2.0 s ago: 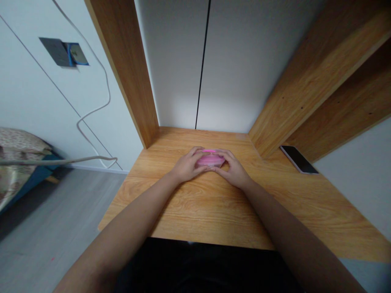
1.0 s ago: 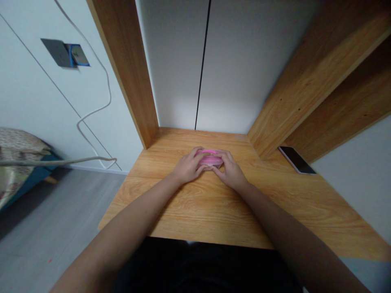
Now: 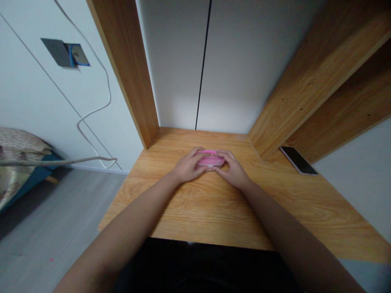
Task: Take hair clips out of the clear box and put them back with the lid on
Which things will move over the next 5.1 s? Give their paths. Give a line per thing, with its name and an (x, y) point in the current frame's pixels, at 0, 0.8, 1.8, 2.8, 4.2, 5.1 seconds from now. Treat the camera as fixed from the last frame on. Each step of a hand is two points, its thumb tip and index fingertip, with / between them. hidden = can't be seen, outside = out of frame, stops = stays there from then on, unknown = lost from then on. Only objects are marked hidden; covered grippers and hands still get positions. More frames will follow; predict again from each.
clear box with pink lid: (210, 160) (210, 161) (210, 161) (210, 161) (237, 148) (238, 150)
left hand: (208, 169)/(211, 154) (208, 169)/(211, 154) (208, 169)/(210, 154) (207, 169)/(211, 153) (204, 171)/(207, 164) (205, 171)/(207, 163)
right hand: (214, 168)/(213, 156) (214, 168)/(213, 155) (214, 168)/(213, 155) (214, 167)/(213, 155) (235, 153)/(244, 146) (241, 155)/(248, 145)

